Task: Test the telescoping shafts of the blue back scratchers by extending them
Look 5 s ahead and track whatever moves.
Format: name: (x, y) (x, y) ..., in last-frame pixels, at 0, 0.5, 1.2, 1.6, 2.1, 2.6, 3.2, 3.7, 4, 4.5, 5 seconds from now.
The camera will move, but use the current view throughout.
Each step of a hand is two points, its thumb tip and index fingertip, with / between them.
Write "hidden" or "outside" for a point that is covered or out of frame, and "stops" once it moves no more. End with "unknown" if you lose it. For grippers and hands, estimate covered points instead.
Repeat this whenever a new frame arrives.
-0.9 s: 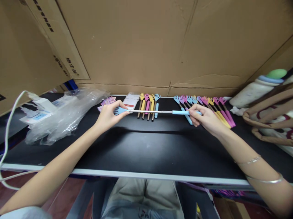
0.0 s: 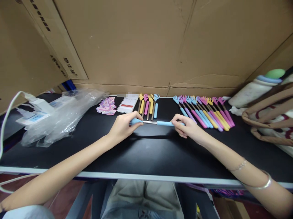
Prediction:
blue telescoping back scratcher: (154, 122) (154, 120) (155, 117) (160, 111) (164, 107) (165, 108) (156, 120) stops
left hand: (143, 123)/(141, 121) (146, 118)/(144, 115) (147, 118)/(143, 118) (119, 111)/(116, 110) (99, 103)/(97, 102) (107, 105)/(106, 105) (139, 118)/(134, 120) (152, 119)/(147, 121) (150, 116)/(147, 120) (151, 119)/(145, 115) (146, 119)/(142, 117)
right hand: (171, 121)/(174, 125) (163, 124)/(161, 121) (158, 119)/(162, 118) (195, 115)/(194, 114) (225, 112)/(227, 109) (219, 112)/(217, 110) (174, 119)/(175, 121) (160, 121)/(163, 123) (159, 119)/(162, 122) (160, 119)/(163, 118) (164, 120)/(165, 120)

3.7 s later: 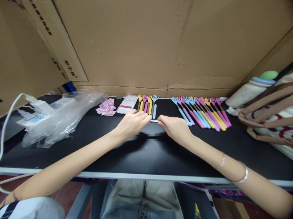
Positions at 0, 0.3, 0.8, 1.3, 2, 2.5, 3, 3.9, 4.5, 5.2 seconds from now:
blue telescoping back scratcher: (154, 121) (154, 120) (154, 118) (153, 119) (153, 119) (152, 123) (152, 126) stops
left hand: (150, 120)/(146, 122) (148, 117)/(145, 121) (149, 120)/(144, 116) (145, 120)/(141, 118) (145, 121)/(141, 120) (142, 124)/(142, 123) (138, 126)/(139, 124) (134, 130)/(136, 123) stops
right hand: (158, 122)/(161, 123) (157, 120)/(161, 122) (158, 120)/(161, 119) (162, 121)/(163, 120) (161, 121)/(163, 119) (162, 125)/(162, 123) (166, 128)/(166, 125) (172, 129)/(172, 127) stops

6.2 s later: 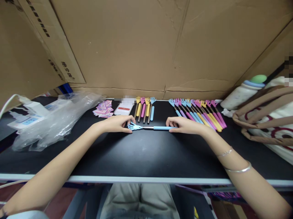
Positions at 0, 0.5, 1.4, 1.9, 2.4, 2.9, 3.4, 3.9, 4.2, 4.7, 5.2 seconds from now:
blue telescoping back scratcher: (150, 128) (150, 128) (150, 128) (150, 127) (150, 127) (150, 128) (150, 128) (150, 128) (149, 128) (151, 127) (175, 94)
right hand: (169, 131)/(170, 129) (169, 131)/(170, 128) (169, 131)/(169, 129) (169, 131)/(170, 128) (169, 131)/(169, 129) (169, 131)/(170, 129) (169, 131)/(169, 128) (164, 130)/(165, 127) (160, 130)/(159, 128) (160, 128)/(158, 127) (177, 104)/(174, 103)

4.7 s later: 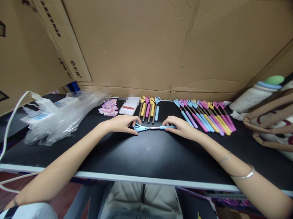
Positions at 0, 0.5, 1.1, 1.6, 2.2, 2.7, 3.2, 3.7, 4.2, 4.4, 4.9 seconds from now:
blue telescoping back scratcher: (156, 128) (182, 94) (187, 100) (182, 109) (178, 113) stops
left hand: (137, 134)/(139, 125) (138, 130)/(140, 125) (138, 128)/(140, 125) (137, 122)/(140, 123) (137, 123)/(140, 125) (137, 123)/(140, 125) (136, 123)/(140, 125) (135, 123)/(140, 126) (134, 125)/(139, 128) (134, 124)/(139, 128) (136, 122)/(140, 127)
right hand: (165, 129)/(164, 128) (184, 105)/(181, 103) (184, 105)/(185, 104) (183, 111)/(181, 107) (180, 116)/(177, 114) (178, 116)/(177, 112) (177, 116)/(176, 111) (171, 119)/(168, 119) (167, 126)/(165, 128) stops

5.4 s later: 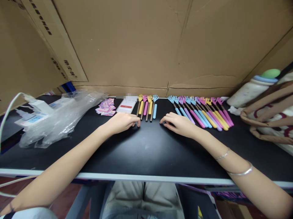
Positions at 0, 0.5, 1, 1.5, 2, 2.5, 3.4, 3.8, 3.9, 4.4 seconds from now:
blue back scratcher with bare metal shaft: (153, 108) (153, 108) (153, 108) (153, 108) (153, 108) (153, 108) (163, 119) (169, 132) (171, 135) (158, 133)
blue handle sleeve: (155, 111) (155, 111) (155, 111) (155, 111) (155, 111) (155, 111) (168, 125) (178, 135) (179, 139) (170, 133)
left hand: (131, 121)/(137, 126) (131, 121)/(138, 126) (131, 122)/(137, 126) (131, 122)/(138, 126) (131, 122)/(137, 127) (132, 123)/(139, 127) (131, 122)/(136, 128) (131, 123)/(136, 128) (131, 123)/(136, 128) (132, 117)/(137, 120)
right hand: (165, 124)/(163, 125) (165, 124)/(162, 125) (165, 124)/(163, 125) (165, 124)/(162, 125) (166, 123)/(163, 124) (162, 113)/(158, 112) (165, 124)/(163, 122) (174, 142)/(173, 139) (177, 144)/(176, 143) (170, 139)/(166, 142)

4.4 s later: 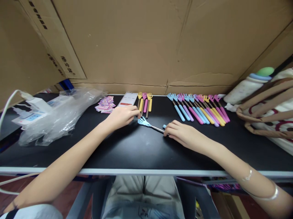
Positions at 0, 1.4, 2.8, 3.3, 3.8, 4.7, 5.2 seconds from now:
blue back scratcher with bare metal shaft: (159, 130) (158, 128) (149, 120) (146, 116) (146, 117) (147, 116) (147, 114)
blue handle sleeve: (170, 129) (170, 119) (174, 117) (176, 117) (175, 118) (174, 117) (175, 115)
left hand: (133, 114)/(138, 118) (145, 125)/(145, 125) (142, 120)/(141, 118) (139, 117)/(138, 115) (140, 117)/(139, 115) (140, 116)/(138, 115) (139, 114)/(138, 113)
right hand: (170, 135)/(166, 138) (170, 122)/(166, 123) (176, 118)/(170, 116) (177, 118)/(171, 116) (176, 119)/(170, 117) (175, 117)/(169, 116) (175, 115)/(169, 113)

